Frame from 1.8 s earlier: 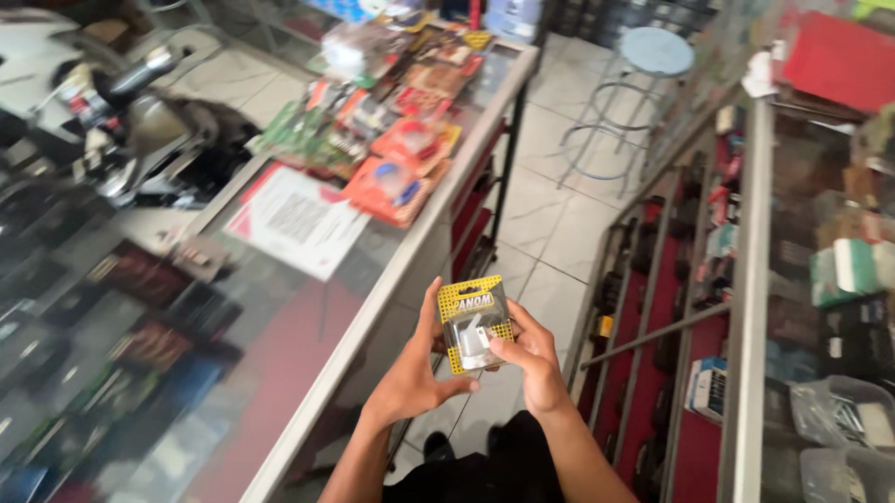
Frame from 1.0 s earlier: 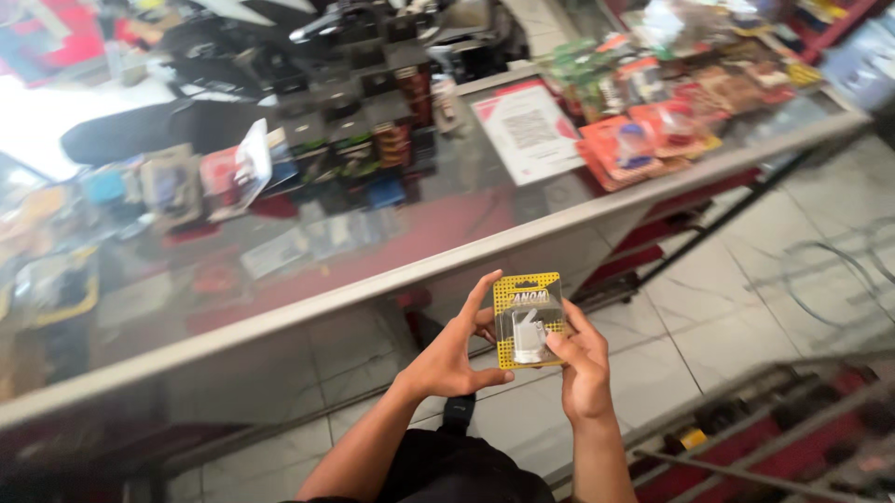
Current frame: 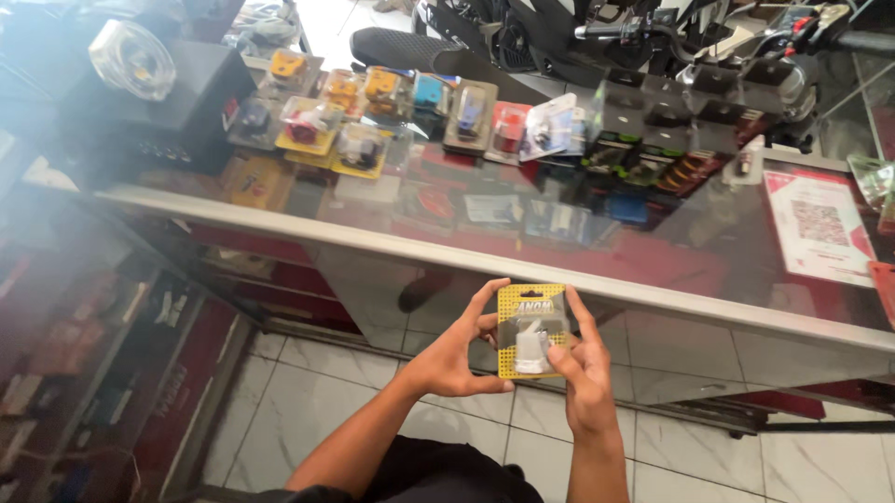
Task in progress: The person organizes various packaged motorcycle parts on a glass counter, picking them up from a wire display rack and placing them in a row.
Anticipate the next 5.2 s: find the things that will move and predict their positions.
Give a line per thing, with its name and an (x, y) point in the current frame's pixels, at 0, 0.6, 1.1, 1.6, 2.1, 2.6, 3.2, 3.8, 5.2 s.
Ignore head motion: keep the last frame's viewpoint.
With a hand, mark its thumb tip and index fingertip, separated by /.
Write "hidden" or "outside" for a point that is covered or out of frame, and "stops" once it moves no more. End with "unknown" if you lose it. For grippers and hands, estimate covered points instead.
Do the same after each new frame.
yellow blister pack with silver part: (531, 331) (402, 286) (391, 252) (400, 234) (428, 192) (433, 182) (399, 173) (384, 183) (380, 170)
left hand: (510, 392)/(505, 282) (386, 337)/(388, 260) (390, 290)/(377, 231) (394, 270)/(382, 209) (391, 248)/(374, 202) (399, 260)/(388, 213) (402, 265)/(394, 221) (390, 250)/(370, 209) (387, 241)/(374, 211)
right hand: (552, 350)/(568, 289) (406, 308)/(415, 260) (394, 295)/(405, 231) (404, 268)/(416, 210) (419, 226)/(444, 173) (423, 216)/(450, 163) (395, 198)/(413, 150) (384, 207)/(403, 160) (387, 199)/(408, 156)

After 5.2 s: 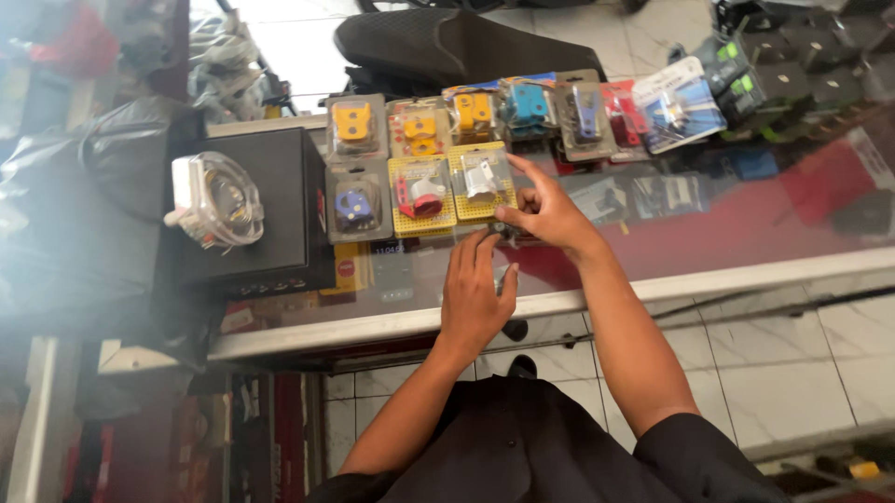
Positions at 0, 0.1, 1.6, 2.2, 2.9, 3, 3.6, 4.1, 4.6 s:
left hand: (513, 268)/(495, 236) (514, 270)/(498, 239) outside outside outside outside outside outside outside
right hand: (497, 215)/(508, 158) (498, 214)/(510, 157) outside outside outside outside outside outside outside

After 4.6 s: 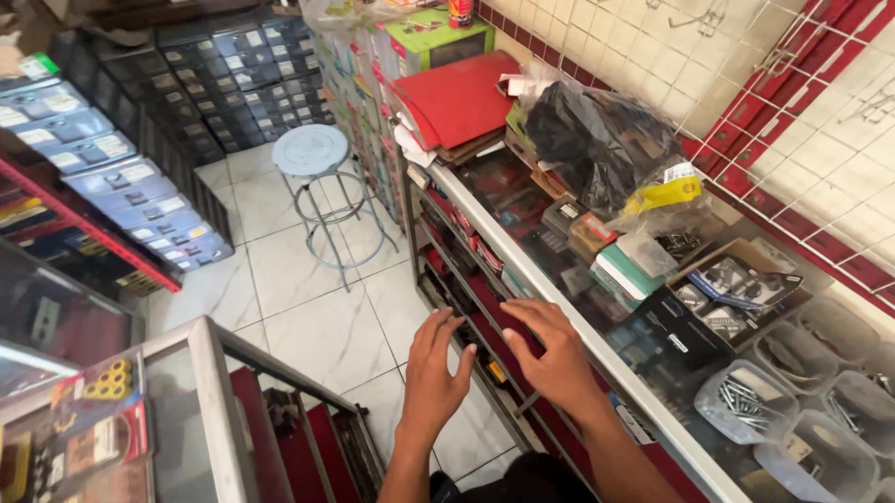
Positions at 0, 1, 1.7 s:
left hand: (472, 351)/(461, 323) (516, 154)/(521, 124) (558, 37)/(571, 5)
right hand: (508, 334)/(506, 306) (550, 145)/(558, 122) (629, 73)/(644, 49)

